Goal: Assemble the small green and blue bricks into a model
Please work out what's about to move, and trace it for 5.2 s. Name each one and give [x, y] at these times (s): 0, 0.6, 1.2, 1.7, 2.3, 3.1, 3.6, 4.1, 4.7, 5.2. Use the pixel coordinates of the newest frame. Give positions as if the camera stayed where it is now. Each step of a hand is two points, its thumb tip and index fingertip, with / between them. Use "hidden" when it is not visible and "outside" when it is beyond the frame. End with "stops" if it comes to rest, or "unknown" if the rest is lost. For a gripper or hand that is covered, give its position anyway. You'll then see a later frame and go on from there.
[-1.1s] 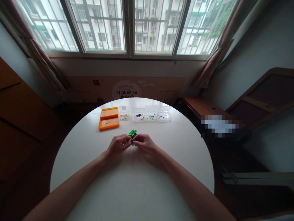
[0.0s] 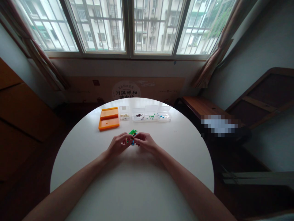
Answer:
right hand: [134, 140]/[134, 139] [134, 141]/[133, 139] [133, 141]/[133, 140] [133, 142]/[133, 140] [133, 141]/[133, 140] [134, 141]/[133, 140] [134, 138]/[133, 139] [138, 135]/[137, 134] [141, 116]/[143, 114] [142, 134]/[139, 133]

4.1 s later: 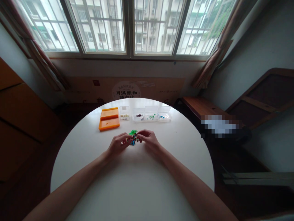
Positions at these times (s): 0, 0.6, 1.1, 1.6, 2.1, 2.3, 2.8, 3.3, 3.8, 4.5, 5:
right hand: [138, 135]/[137, 134] [141, 116]/[143, 114] [143, 134]/[140, 133] [144, 136]/[139, 136] [143, 135]/[139, 135] [144, 135]/[140, 134] [138, 139]/[137, 134] [136, 142]/[135, 139] [135, 141]/[133, 141] stops

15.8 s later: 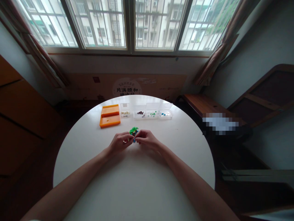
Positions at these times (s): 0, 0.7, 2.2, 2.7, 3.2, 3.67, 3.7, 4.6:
right hand: [135, 139]/[135, 138] [135, 140]/[135, 139] [135, 139]/[136, 138] [135, 139]/[135, 138] [135, 139]/[135, 138] [135, 138]/[135, 138] [135, 138]/[135, 138] [144, 114]/[144, 112]

